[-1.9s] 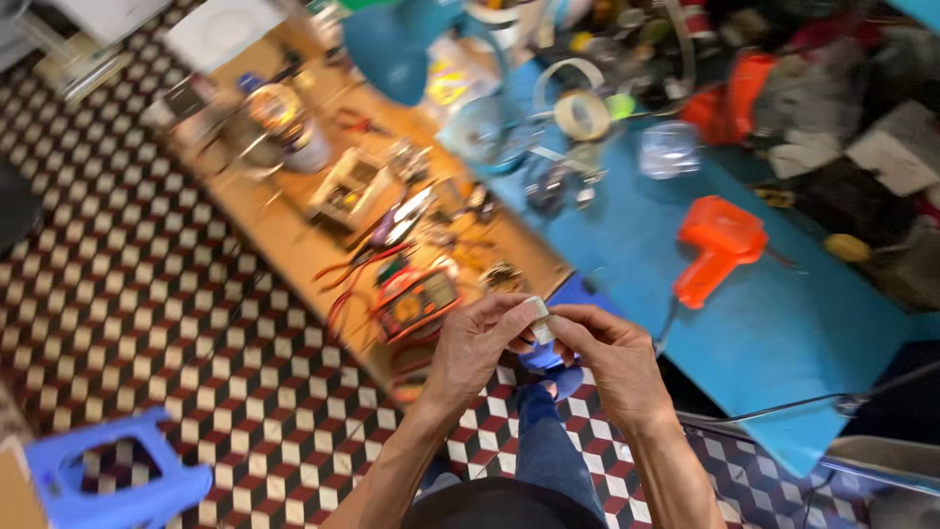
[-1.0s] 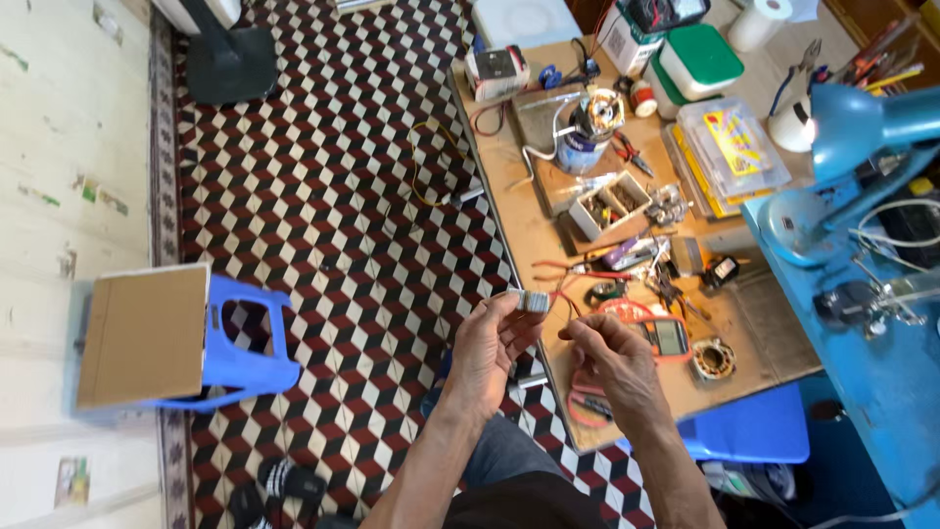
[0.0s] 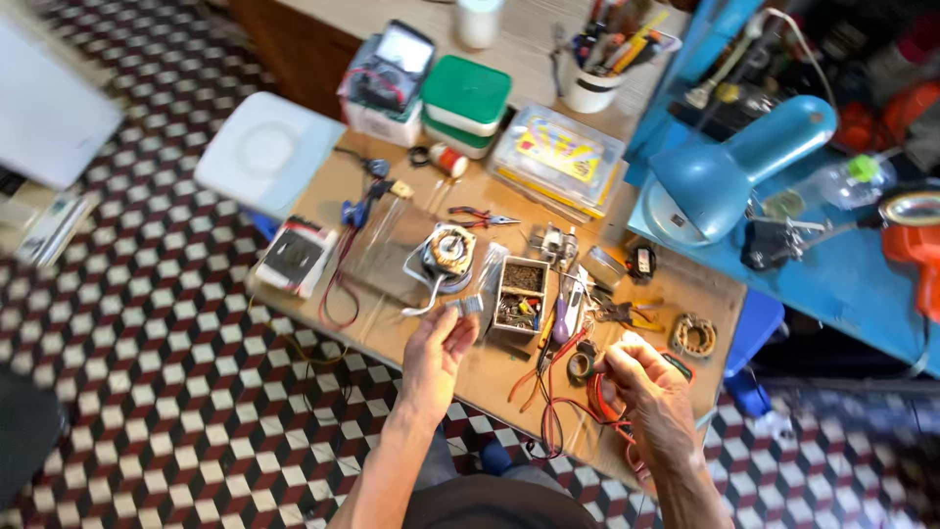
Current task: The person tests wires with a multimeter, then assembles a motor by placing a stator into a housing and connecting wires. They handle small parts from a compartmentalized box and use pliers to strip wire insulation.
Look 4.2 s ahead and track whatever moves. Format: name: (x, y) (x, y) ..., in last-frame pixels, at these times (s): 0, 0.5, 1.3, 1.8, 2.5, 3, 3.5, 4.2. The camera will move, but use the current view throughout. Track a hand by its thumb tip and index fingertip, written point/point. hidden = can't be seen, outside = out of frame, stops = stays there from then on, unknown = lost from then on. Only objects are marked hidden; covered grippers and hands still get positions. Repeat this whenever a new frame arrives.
small white thread spool: (468, 306) (512, 189) (458, 163) (514, 191) (530, 165) (528, 176) (567, 223) (539, 195)
left hand: (451, 310)/(456, 305) (494, 175)/(500, 178) (448, 150)/(449, 147) (508, 182)/(508, 184) (519, 159)/(526, 157) (525, 172)/(535, 168) (565, 212)/(578, 216) (554, 172)/(564, 185)
right hand: (617, 353)/(606, 360) (655, 357)/(646, 357) (748, 445)/(742, 445) (690, 380)/(683, 383) (677, 364)/(667, 365) (684, 344)/(674, 343) (583, 246)/(574, 250) (675, 319)/(669, 323)

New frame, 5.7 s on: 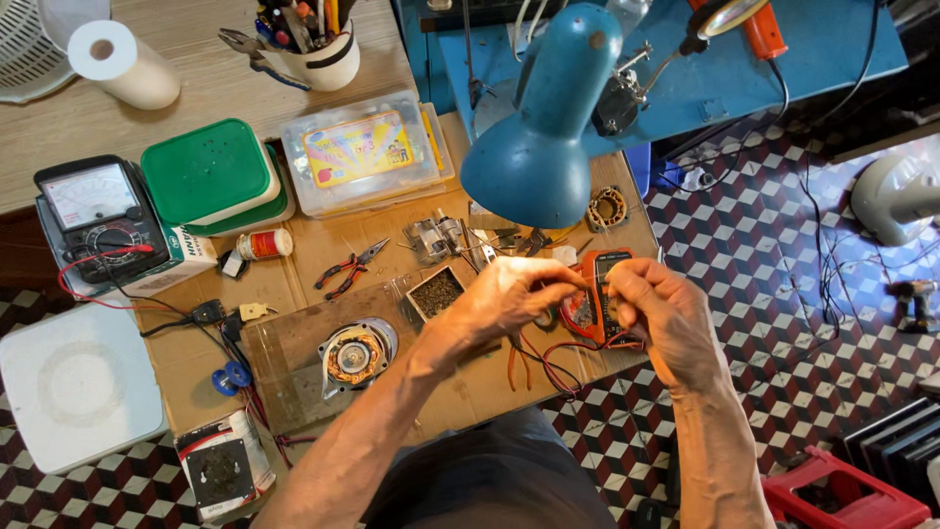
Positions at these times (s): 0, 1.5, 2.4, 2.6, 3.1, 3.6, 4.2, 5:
length of thin pale thread: hidden hidden (453, 329) (376, 312) (362, 285) (394, 252) (412, 305) (432, 281)
left hand: (569, 295)/(583, 284) (479, 339)/(477, 321) (399, 290)/(393, 267) (236, 195)/(242, 196) (183, 205)/(180, 173) (215, 225)/(228, 196) (253, 287)/(261, 290) (398, 301)/(397, 304)
right hand: (626, 273)/(612, 278) (473, 333)/(456, 310) (495, 361)/(477, 377) (487, 368)/(476, 386) (519, 320)/(506, 333) (544, 305)/(532, 318) (554, 311)/(547, 326) (471, 365)/(460, 355)

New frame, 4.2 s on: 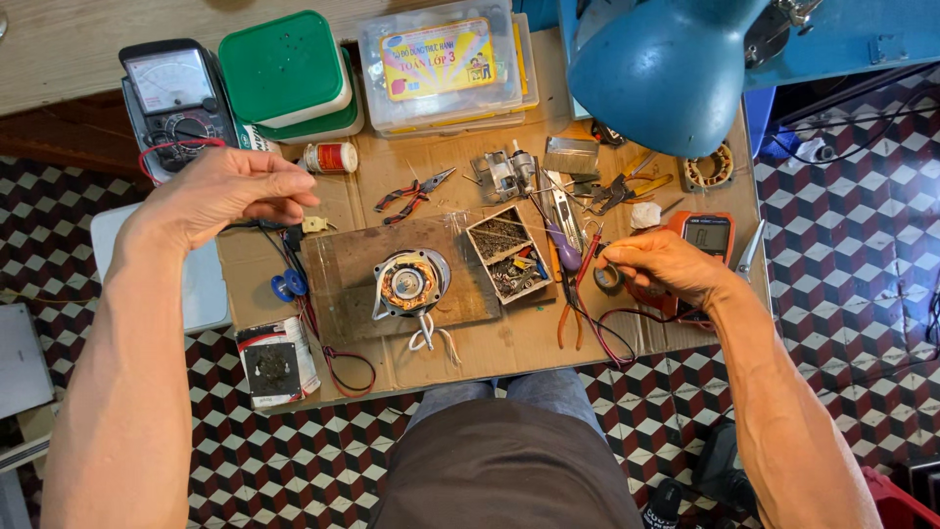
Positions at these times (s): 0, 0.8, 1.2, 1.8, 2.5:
length of thin pale thread: (458, 223) (483, 198) (475, 205) (522, 286) (564, 360)
left hand: (297, 178)/(305, 185) (444, 214)/(443, 218) (441, 232)/(439, 234) (458, 240)/(454, 243) (491, 343)/(493, 351)
right hand: (612, 252)/(601, 269) (512, 299)/(502, 288) (519, 293)/(521, 271) (513, 277)/(516, 255) (636, 361)/(633, 354)

